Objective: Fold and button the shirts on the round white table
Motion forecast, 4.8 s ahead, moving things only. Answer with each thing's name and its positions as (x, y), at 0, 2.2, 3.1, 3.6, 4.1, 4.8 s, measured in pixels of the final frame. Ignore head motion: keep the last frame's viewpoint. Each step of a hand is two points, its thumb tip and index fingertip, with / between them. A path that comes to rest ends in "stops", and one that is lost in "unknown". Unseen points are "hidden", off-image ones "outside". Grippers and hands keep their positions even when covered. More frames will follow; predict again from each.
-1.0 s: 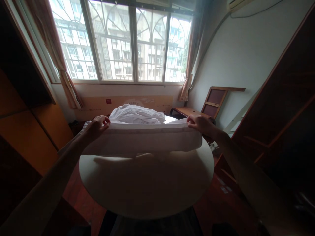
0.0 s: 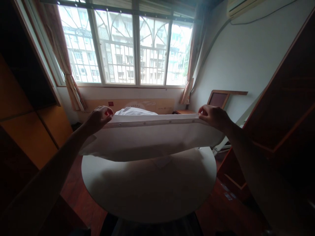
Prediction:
white button-up shirt: (153, 137) (149, 146) (153, 164) (145, 152) (152, 160) (152, 163)
left hand: (113, 117)/(113, 116) (88, 120)/(92, 121) (131, 177)/(142, 174) unknown

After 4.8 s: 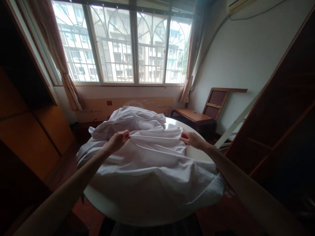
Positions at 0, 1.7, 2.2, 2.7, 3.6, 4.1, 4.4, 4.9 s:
white button-up shirt: (150, 164) (153, 154) (156, 150) (168, 131) (173, 165) (150, 151) (141, 152) (146, 105)
left hand: (131, 138)/(129, 140) (155, 151)/(157, 143) (151, 133)/(148, 126) (163, 143)/(164, 139) (154, 165)/(160, 159) (133, 140)/(135, 142) unknown

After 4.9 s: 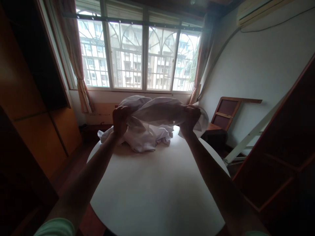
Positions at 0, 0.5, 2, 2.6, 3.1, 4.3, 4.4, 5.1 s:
white button-up shirt: (157, 113) (147, 127) (148, 130) stops
left hand: (129, 117)/(133, 113) (135, 130)/(136, 130) (161, 174)/(158, 159) stops

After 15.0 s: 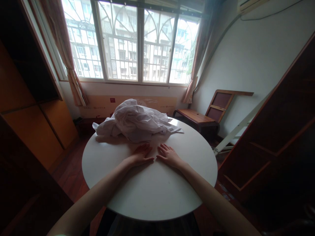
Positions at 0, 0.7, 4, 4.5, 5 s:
white button-up shirt: (143, 121) (143, 121) (164, 140) (165, 143) (163, 145)
left hand: (154, 160)/(152, 149) (154, 160)/(152, 149) (136, 138)/(136, 140) (144, 146)/(142, 135) (142, 152)/(144, 154)

